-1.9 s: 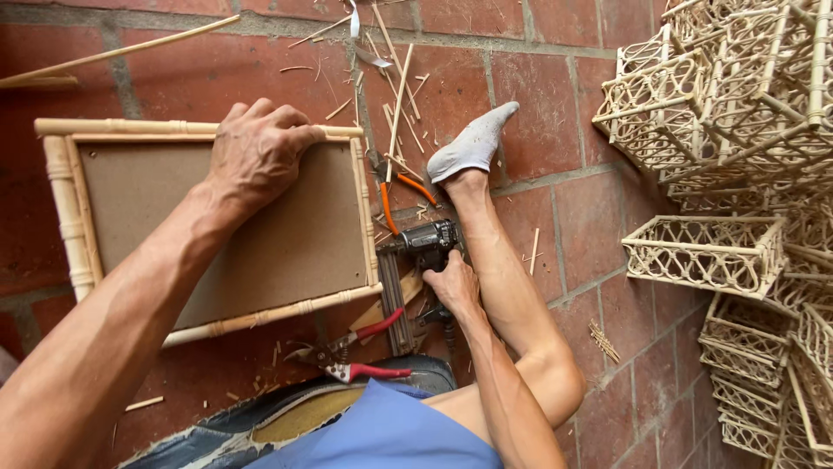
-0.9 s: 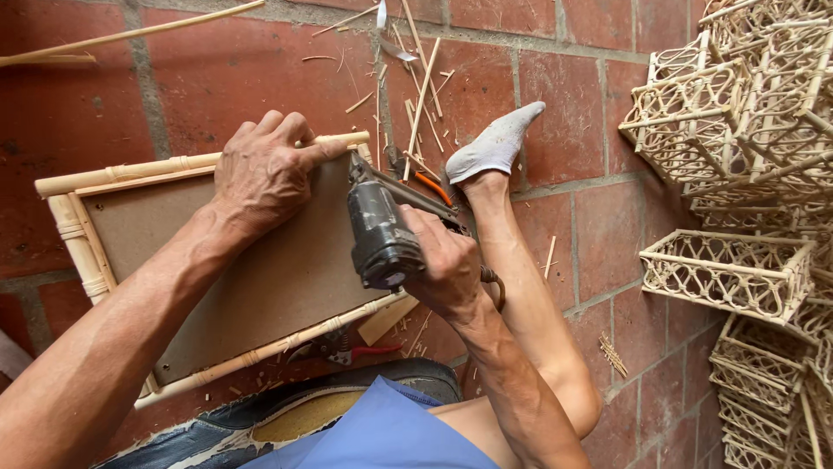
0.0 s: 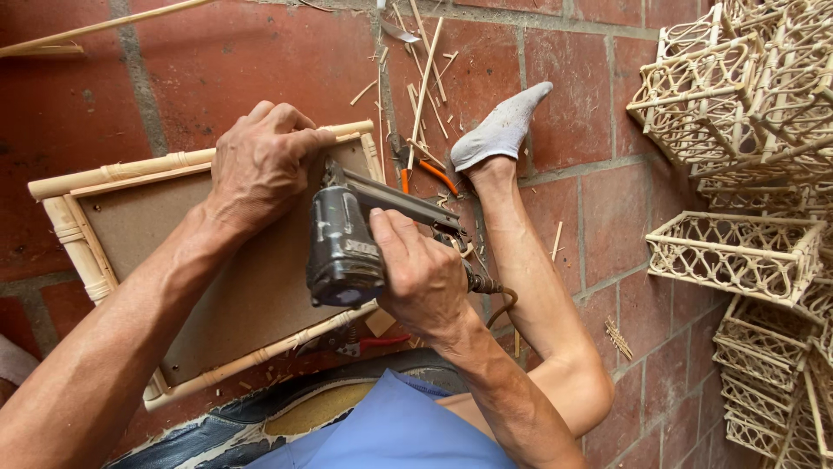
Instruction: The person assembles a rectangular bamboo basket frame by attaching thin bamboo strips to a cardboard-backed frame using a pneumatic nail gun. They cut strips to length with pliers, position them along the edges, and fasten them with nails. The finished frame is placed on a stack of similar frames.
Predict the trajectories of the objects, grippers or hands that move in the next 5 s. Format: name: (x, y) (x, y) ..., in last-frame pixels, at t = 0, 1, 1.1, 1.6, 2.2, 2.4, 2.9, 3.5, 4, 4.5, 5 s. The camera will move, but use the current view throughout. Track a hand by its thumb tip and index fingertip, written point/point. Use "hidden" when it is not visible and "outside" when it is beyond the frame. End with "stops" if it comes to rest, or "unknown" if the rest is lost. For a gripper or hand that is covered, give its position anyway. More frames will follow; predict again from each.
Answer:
rectangular bamboo basket with board base: (221, 258) (217, 258) (225, 259) (228, 254) (228, 253) (227, 253) (228, 254) (229, 253) (232, 252) stops
pneumatic nail gun: (364, 237) (338, 231) (338, 242) (275, 252) (267, 268) (266, 278) (305, 287) (295, 243) (294, 245) (298, 246) (271, 260)
left hand: (307, 144)/(331, 139) (308, 147)/(318, 144) (298, 137)/(315, 140) (239, 156)/(261, 148) (210, 164)/(244, 154) (206, 156)/(230, 146) (221, 159)/(245, 154) (221, 157)/(253, 148) (225, 155)/(254, 148) (228, 152)/(243, 154) (189, 162)/(192, 158)
right hand: (376, 244)/(382, 206) (358, 240)/(361, 204) (352, 248)/(357, 211) (301, 262)/(299, 220) (295, 274)/(287, 235) (297, 284)/(286, 244) (334, 297)/(327, 254) (318, 257)/(303, 218) (314, 253)/(301, 219) (315, 257)/(300, 223) (282, 274)/(263, 241)

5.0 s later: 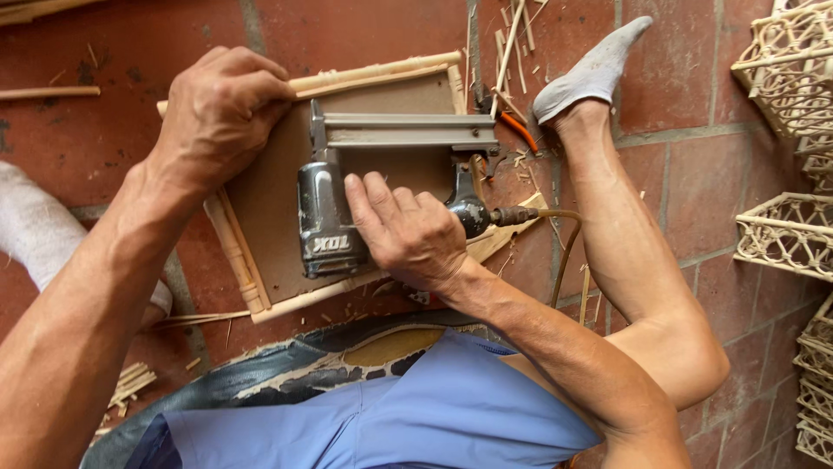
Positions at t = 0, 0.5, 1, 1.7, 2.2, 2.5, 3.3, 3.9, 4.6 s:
rectangular bamboo basket with board base: (325, 182) (341, 178) (342, 176) (350, 176) (338, 184) (316, 186) (320, 182) (187, 72) (233, 178)
pneumatic nail gun: (364, 193) (352, 191) (350, 190) (281, 206) (423, 236) (445, 178) (547, 214) (518, 201) (493, 218)
left hand: (291, 92)/(293, 89) (266, 94)/(282, 100) (263, 93)/(276, 97) (222, 99)/(225, 106) (222, 66)/(220, 60) (343, 83)/(360, 84) (331, 94)/(315, 74) (117, 103)/(84, 100) (169, 78)/(127, 34)
right hand: (373, 209)/(359, 172) (368, 201)/(349, 167) (372, 198)/(353, 164) (323, 210)/(298, 174) (435, 247)/(421, 209) (436, 200)/(429, 159) (536, 234)/(554, 187) (496, 203)/(508, 177) (480, 192)/(483, 179)

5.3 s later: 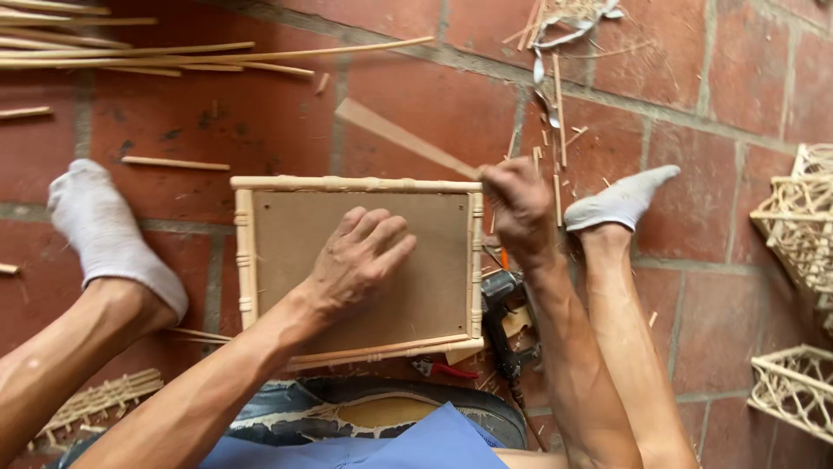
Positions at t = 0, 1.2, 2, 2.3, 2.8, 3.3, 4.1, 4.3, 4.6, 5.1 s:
rectangular bamboo basket with board base: (358, 270) (333, 278) (358, 263) (357, 264) (334, 270) (340, 267) (329, 268) stops
pneumatic nail gun: (508, 313) (508, 313) (508, 313) (508, 313) (514, 320) (590, 300) (487, 292) (483, 293) (482, 292) (442, 296)
thin bamboo strip: (416, 143) (347, 200) (356, 188) (357, 188) (346, 197) (349, 189) (346, 197) stops
left hand: (392, 247)/(405, 233) (384, 198)/(382, 199) (383, 181)/(391, 184) (390, 186)/(401, 190) (385, 200)/(394, 203) (391, 189)/(396, 194) (376, 198)/(399, 201) (372, 197)/(394, 202) (371, 196)/(393, 201) (386, 202)/(397, 203)
right hand: (486, 183)/(485, 174) (528, 237)/(527, 226) (489, 226)/(491, 214) (509, 313)/(520, 285) (482, 339)/(510, 303) (566, 316)/(577, 297) (480, 301)/(487, 267) (478, 299)/(482, 265) (479, 295)/(482, 264) (442, 299)/(438, 264)

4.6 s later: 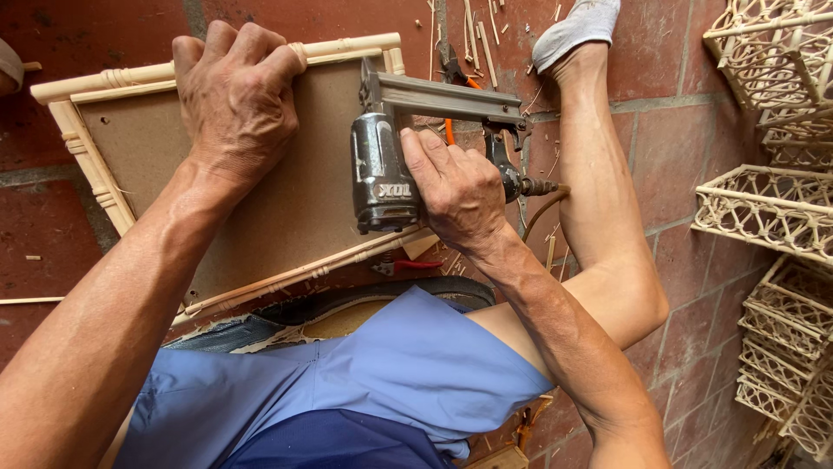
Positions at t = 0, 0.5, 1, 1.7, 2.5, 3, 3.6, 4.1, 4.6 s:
rectangular bamboo basket with board base: (241, 172) (242, 173) (244, 172) (244, 175) (273, 172) (284, 163) (293, 159) (284, 162) (273, 169)
pneumatic nail gun: (410, 152) (362, 165) (361, 166) (324, 175) (274, 182) (244, 191) (215, 187) (471, 155) (485, 157)
thin bamboo strip: (228, 76) (232, 74) (233, 74) (234, 73) (247, 69) (255, 58) (262, 59) (253, 55) (241, 57)
left hand: (261, 69)/(292, 72) (282, 73)/(297, 72) (284, 62)/(284, 70) (209, 59)/outside outside (105, 80)/(95, 50) (116, 82)/(116, 61) (26, 59)/(58, 55) (84, 132)/(114, 157)
right hand: (419, 166)/(413, 127) (376, 178)/(360, 136) (371, 177)/(357, 137) (338, 187)/(318, 147) (295, 198)/(267, 156) (271, 203)/(238, 163) (242, 197)/(208, 160) (472, 166)/(492, 120) (474, 155)/(491, 136)

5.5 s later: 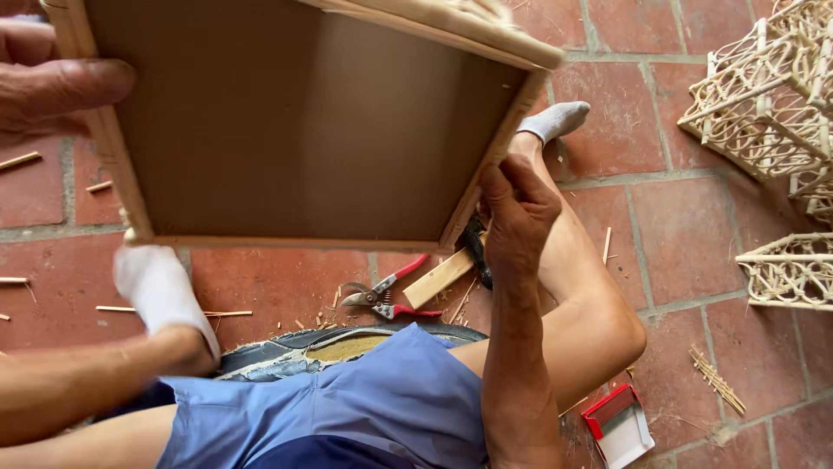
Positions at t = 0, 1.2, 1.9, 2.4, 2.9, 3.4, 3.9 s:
rectangular bamboo basket with board base: (306, 124) (277, 171) (283, 202) (292, 205) (290, 219) (299, 228) (304, 228)
left hand: (156, 78)/(173, 48) (170, 188)/(174, 186) (202, 258)/(196, 262) (152, 151)/(130, 133) (196, 195)/(195, 199) stops
right hand: (487, 170)/(483, 155) (399, 204)/(399, 209) (380, 212)/(386, 195) (376, 206)/(389, 198) (376, 191)/(390, 171) (366, 192)/(358, 168) (370, 198)/(359, 178)

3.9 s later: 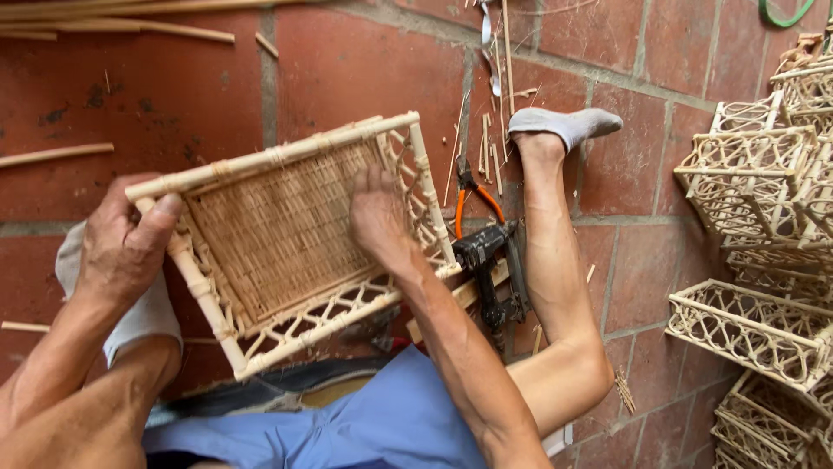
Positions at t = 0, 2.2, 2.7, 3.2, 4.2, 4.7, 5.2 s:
bamboo lattice frame: (752, 331) (752, 331) (752, 331) (752, 331) (752, 331) (752, 331) (805, 412)

